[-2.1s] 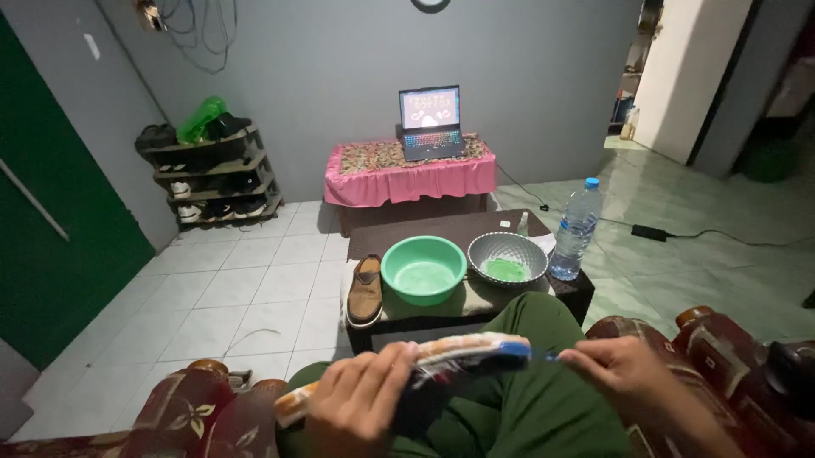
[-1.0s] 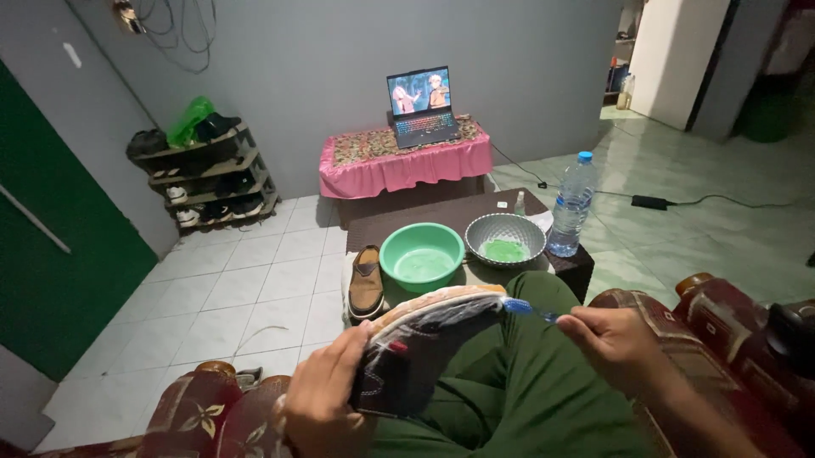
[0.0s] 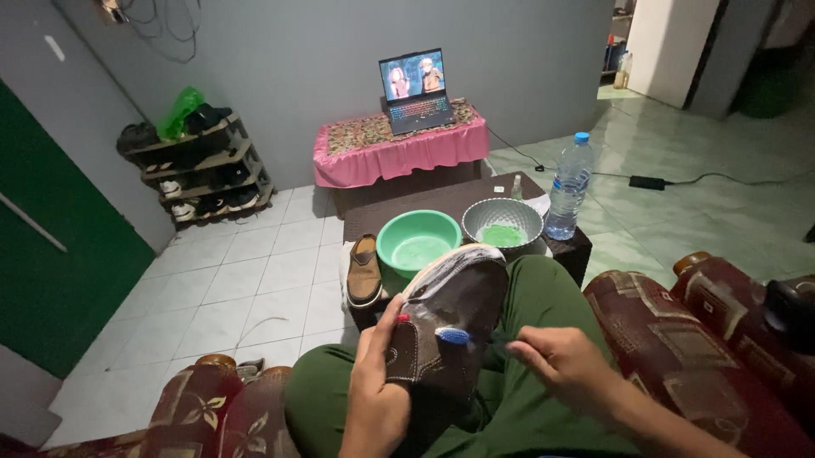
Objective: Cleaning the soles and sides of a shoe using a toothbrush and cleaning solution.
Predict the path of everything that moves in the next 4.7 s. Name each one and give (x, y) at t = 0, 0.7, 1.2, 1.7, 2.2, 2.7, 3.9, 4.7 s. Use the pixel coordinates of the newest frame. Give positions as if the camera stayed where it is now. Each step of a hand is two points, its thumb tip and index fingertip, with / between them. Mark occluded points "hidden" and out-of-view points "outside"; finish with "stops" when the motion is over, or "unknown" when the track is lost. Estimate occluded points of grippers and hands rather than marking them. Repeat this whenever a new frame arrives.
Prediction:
dark brown slip-on shoe with red tag: (439, 356) (451, 352) (443, 335) (429, 342) (433, 342) (432, 344) (439, 352) (430, 341)
blue toothbrush: (497, 342) (501, 324) (488, 359) (513, 346) (520, 331) (539, 304) (508, 367) (515, 339)
left hand: (391, 394)/(402, 298) (412, 393)/(417, 300) (401, 373)/(399, 292) (390, 361)/(384, 296) (401, 354)/(393, 293) (400, 369)/(391, 291) (397, 369)/(400, 296) (392, 357)/(388, 292)
right hand: (512, 347)/(540, 365) (516, 331)/(530, 359) (502, 359)/(535, 374) (520, 350)/(550, 358) (535, 329)/(542, 352) (554, 307)/(564, 334) (524, 361)/(549, 363) (528, 339)/(548, 352)

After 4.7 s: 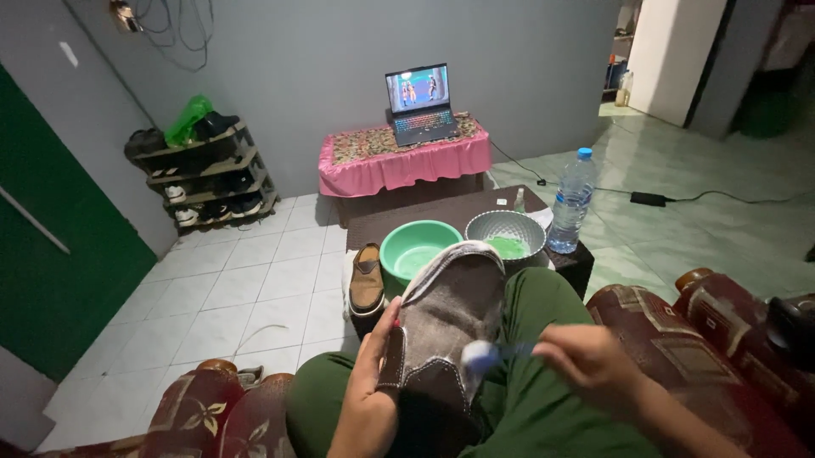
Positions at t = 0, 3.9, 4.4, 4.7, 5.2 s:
dark brown slip-on shoe with red tag: (439, 350) hidden hidden hidden (412, 353)
blue toothbrush: (522, 351) (443, 291) (499, 279) (495, 285) (481, 323)
right hand: (535, 351)/(556, 364) (457, 293)/(451, 305) (518, 289)/(513, 284) (514, 299)/(513, 291) (498, 330)/(499, 329)

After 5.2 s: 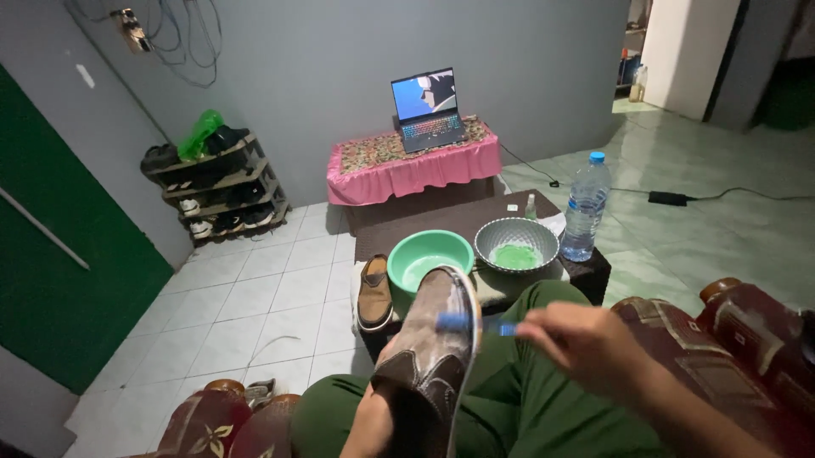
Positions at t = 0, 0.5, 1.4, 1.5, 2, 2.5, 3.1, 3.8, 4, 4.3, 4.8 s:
dark brown slip-on shoe with red tag: (429, 359) (449, 369) (455, 381) (448, 375) (453, 371) (459, 380) (455, 383) (454, 384) (454, 380) (464, 390) (467, 391)
blue toothbrush: (503, 328) (510, 345) (496, 368) (514, 345) (520, 378) (524, 374) (534, 358) (536, 353) (525, 376) (517, 353) (504, 395)
left hand: (446, 383)/(444, 363) (415, 390)/(412, 332) (407, 425)/(404, 338) (398, 428)/(400, 338) (415, 403)/(412, 335) (405, 427)/(419, 343) (399, 434)/(415, 343) (399, 437)/(418, 342) (400, 434)/(413, 340) (415, 438)/(426, 348) (452, 409)/(430, 352)
right hand: (522, 336)/(523, 333) (533, 351)/(540, 349) (517, 370)/(518, 364) (535, 350)/(537, 348) (536, 369)/(540, 365) (537, 372)/(538, 361) (544, 355)/(543, 347) (553, 351)/(546, 341) (539, 375)/(534, 363) (536, 357)/(532, 347) (520, 398)/(522, 381)

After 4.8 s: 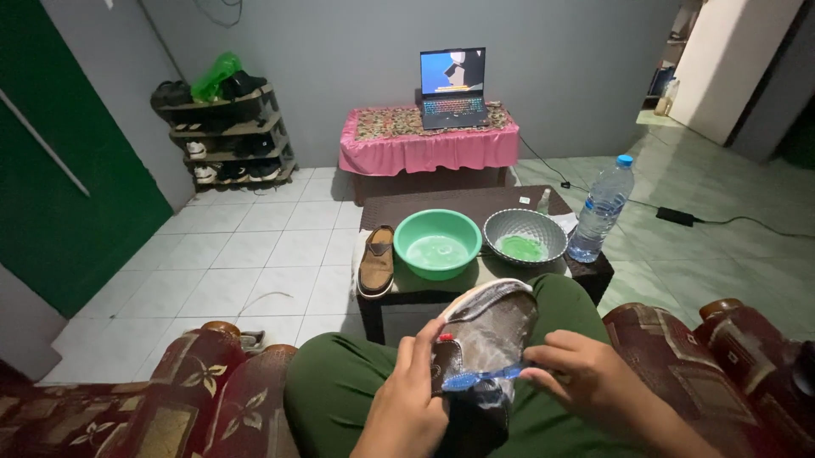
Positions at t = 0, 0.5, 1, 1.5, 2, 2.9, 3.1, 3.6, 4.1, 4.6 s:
dark brown slip-on shoe with red tag: (479, 361) (484, 372) (480, 365) (481, 369) (479, 369) (464, 356) (463, 355) (466, 360) stops
blue toothbrush: (507, 373) (517, 358) (533, 331) (527, 335) (526, 327) (533, 325) (570, 291) (530, 322) stops
left hand: (464, 374)/(444, 321) (430, 407)/(453, 322) (427, 406)/(445, 319) (429, 407)/(449, 320) (429, 403)/(446, 320) (403, 397)/(430, 310) (402, 397)/(427, 312) (413, 403)/(437, 315) stops
right hand: (523, 378)/(526, 363) (533, 362)/(536, 350) (551, 337)/(552, 334) (548, 341)/(547, 333) (545, 334)/(546, 327) (551, 329)/(552, 324) (582, 300)/(585, 302) (546, 334)/(551, 328) stops

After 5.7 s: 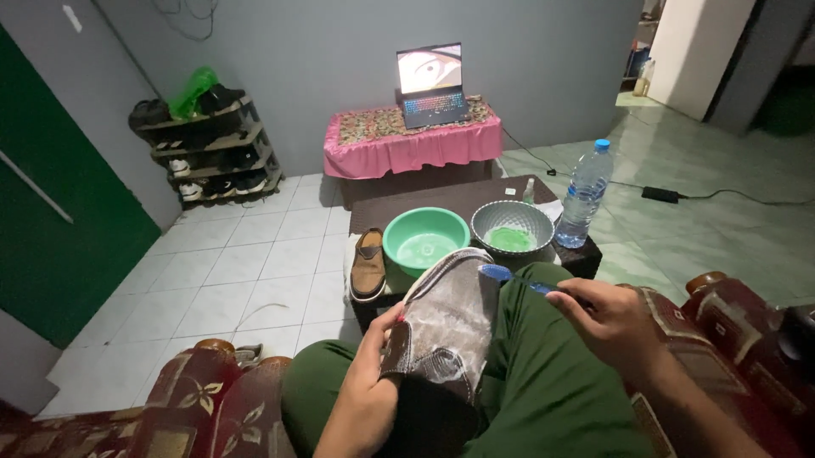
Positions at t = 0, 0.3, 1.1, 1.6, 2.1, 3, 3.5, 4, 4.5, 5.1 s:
dark brown slip-on shoe with red tag: (439, 346) (429, 342) (434, 343) (449, 351) (452, 369) (403, 344) (401, 336) (404, 335) (392, 338) (396, 333)
blue toothbrush: (537, 288) (517, 323) (544, 320) (547, 293) (564, 310) (470, 325) (452, 313) (451, 322) (459, 330) (508, 293)
left hand: (391, 375)/(407, 306) (375, 382)/(393, 305) (413, 341)/(424, 312) (421, 347)/(428, 315) (407, 366)/(418, 322) (360, 332)/(369, 304) (355, 333)/(368, 303) (365, 324)/(372, 304) (343, 347)/(355, 305) (349, 328)/(357, 303)
right hand: (553, 298)/(554, 297) (533, 331)/(528, 334) (557, 328)/(556, 319) (560, 308)/(551, 309) (579, 318)/(575, 310) (503, 364)/(486, 324) (489, 355)/(470, 318) (487, 353)/(468, 322) (488, 358)/(473, 334) (531, 327)/(519, 290)

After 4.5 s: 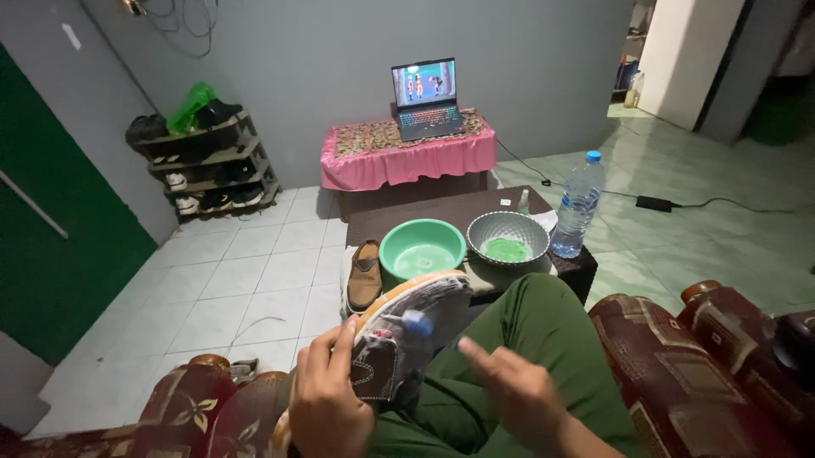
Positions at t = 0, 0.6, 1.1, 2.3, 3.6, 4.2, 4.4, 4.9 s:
dark brown slip-on shoe with red tag: (388, 352) (392, 348) (397, 353) (448, 396) (444, 399) (447, 400) (444, 399) (449, 405)
blue toothbrush: (456, 343) (504, 305) (432, 350) (507, 368) (534, 354) (529, 360) (537, 363) (544, 370)
left hand: (339, 363)/(350, 320) (345, 343)/(352, 318) (365, 344)/(371, 320) (437, 377)/(440, 359) (422, 380)/(433, 362) (428, 378)/(438, 363) (427, 373)/(436, 362) (436, 389)/(441, 368)
right hand: (486, 371)/(470, 347) (527, 339)/(515, 302) (470, 378)/(448, 348) (552, 372)/(518, 354) (576, 360)/(544, 342) (569, 363)/(538, 349) (578, 366)/(545, 350) (588, 369)/(554, 354)

